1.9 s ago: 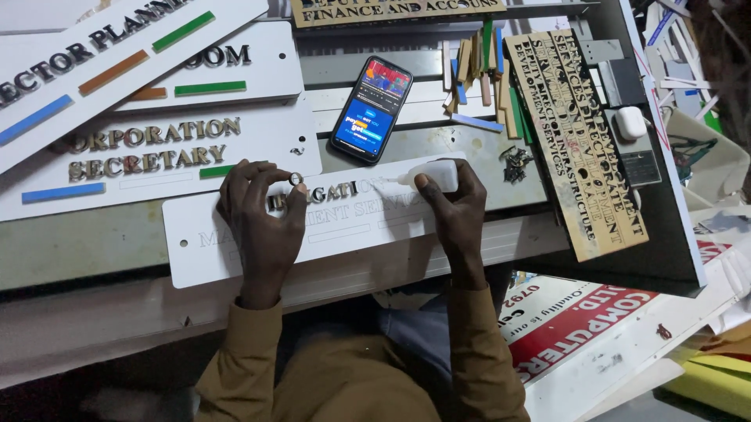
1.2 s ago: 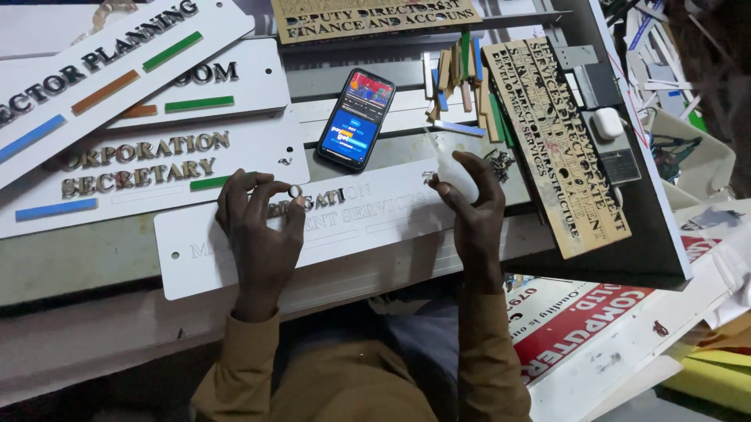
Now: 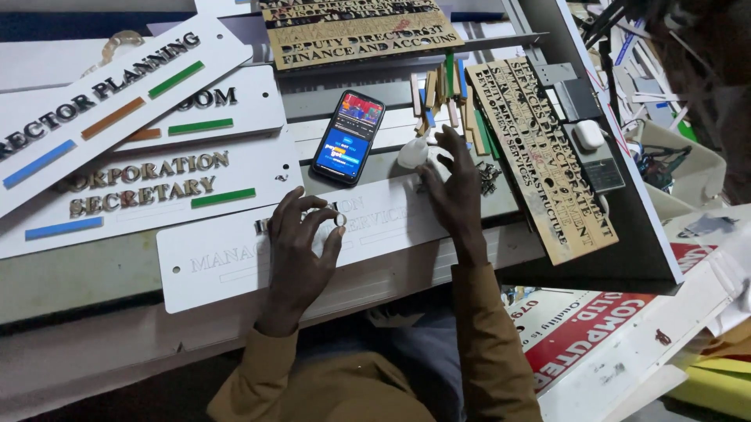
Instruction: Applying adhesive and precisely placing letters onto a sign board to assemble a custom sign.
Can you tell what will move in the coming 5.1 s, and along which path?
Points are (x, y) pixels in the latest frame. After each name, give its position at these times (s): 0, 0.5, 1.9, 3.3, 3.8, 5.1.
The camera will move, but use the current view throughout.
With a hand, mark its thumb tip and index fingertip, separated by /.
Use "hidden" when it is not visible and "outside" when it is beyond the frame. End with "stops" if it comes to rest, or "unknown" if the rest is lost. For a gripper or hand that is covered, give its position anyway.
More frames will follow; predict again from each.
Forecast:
cut-out letter O: (339, 219) (354, 224) (343, 203) stops
left hand: (341, 228)/(336, 219) (356, 232)/(351, 220) (341, 220)/(330, 202) stops
right hand: (418, 164)/(443, 127) (362, 229)/(358, 219) (353, 211)/(344, 199) stops

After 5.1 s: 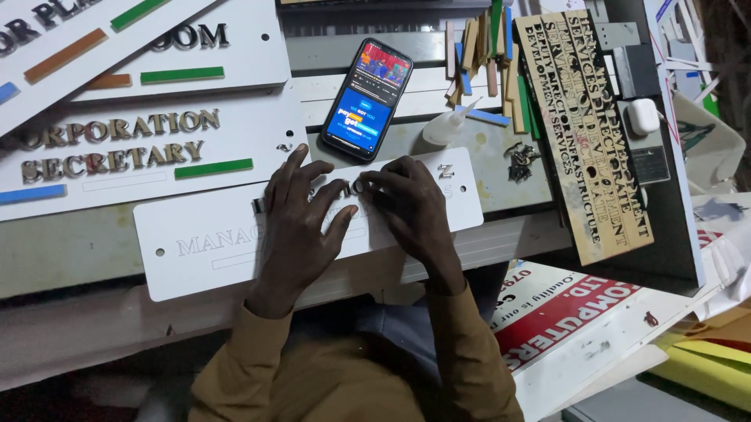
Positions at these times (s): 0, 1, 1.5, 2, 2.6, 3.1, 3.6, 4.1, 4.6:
cut-out letter N: (445, 171) (445, 171) (445, 171) (452, 175) (420, 205) (396, 215) (392, 222) (397, 220) (405, 222)
left hand: (354, 206)/(344, 188) (352, 207)/(341, 185) (432, 200)/(434, 183) (432, 197)/(454, 173) (422, 224)/(421, 207) (397, 222)/(395, 205) (394, 231)/(392, 216) (384, 223)/(399, 218) (392, 212)/(409, 207)
right hand: (370, 194)/(360, 179) (420, 184)/(412, 172) (477, 181)/(477, 165) (447, 186)/(451, 167) (421, 215)/(427, 191) (405, 221)/(404, 208) (405, 229)/(397, 213) (404, 231)/(402, 216) (406, 232)/(406, 209)

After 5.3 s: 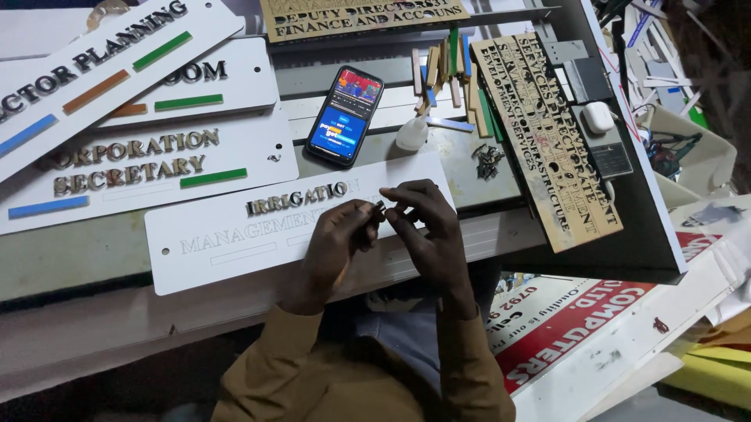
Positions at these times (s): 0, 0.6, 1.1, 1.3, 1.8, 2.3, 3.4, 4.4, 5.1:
small translucent glue bottle: (412, 134) (412, 134) (412, 134) (412, 134) (393, 143) (420, 148) (413, 164) stops
cut-out letter N: (380, 209) (380, 196) (363, 201) (327, 193) (302, 183) (279, 181) (263, 171) stops
left hand: (367, 206)/(379, 219) (380, 207)/(373, 191) (364, 212)/(360, 199) (332, 201)/(324, 189) (304, 191)/(293, 183) (285, 191)/(271, 185) (265, 182)/(254, 178) stops
right hand: (386, 212)/(382, 191) (387, 201)/(389, 191) (384, 205)/(385, 195) (422, 159)/(447, 135) (394, 154)/(421, 119) (405, 147)/(424, 115) (399, 160)/(408, 157) (394, 163)/(403, 159) (399, 166)/(408, 162)

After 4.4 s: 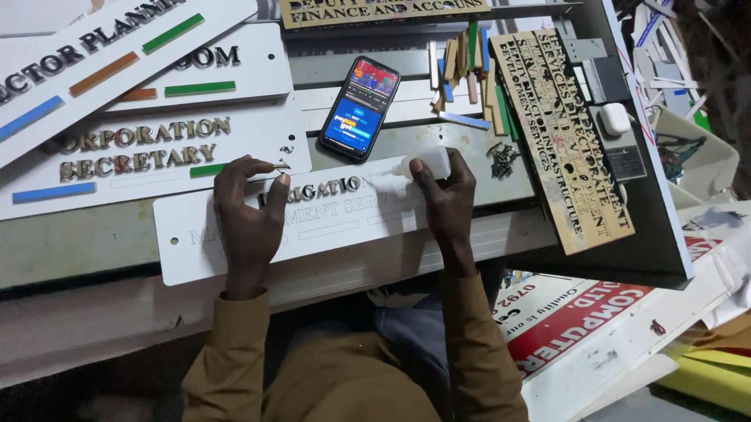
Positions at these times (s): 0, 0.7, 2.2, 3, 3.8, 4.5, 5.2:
small translucent glue bottle: (427, 164) (432, 168) (427, 171) (455, 167) (468, 135) stops
cut-out letter N: (282, 166) (283, 167) (283, 167) (283, 169) (365, 190) (376, 200) (373, 182)
left hand: (282, 178)/(272, 173) (283, 179)/(273, 173) (283, 178)/(274, 174) (283, 182)/(275, 175) (365, 208)/(360, 198) (374, 209)/(368, 196) (362, 197)/(356, 179)
right hand: (412, 162)/(420, 157) (417, 165)/(425, 160) (413, 169)/(422, 162) (449, 165)/(455, 158) (457, 140)/(476, 115) (393, 205)/(389, 186) (385, 190)/(378, 174)

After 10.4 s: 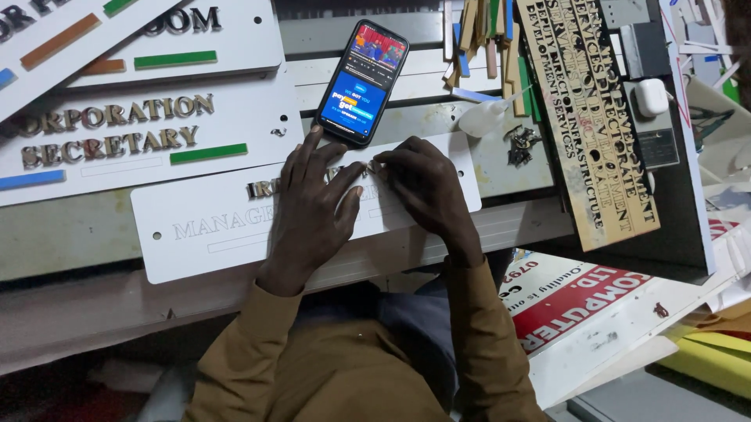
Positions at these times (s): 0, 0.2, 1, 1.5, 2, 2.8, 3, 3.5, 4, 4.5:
left hand: (358, 187)/(363, 169) (358, 187)/(363, 169) (357, 188)/(361, 168) (357, 188)/(360, 165) (358, 188)/(359, 163) (358, 188)/(357, 164) (358, 190)/(357, 164) (374, 221)/(356, 171) (371, 257)/(354, 175) (374, 211)/(360, 163)

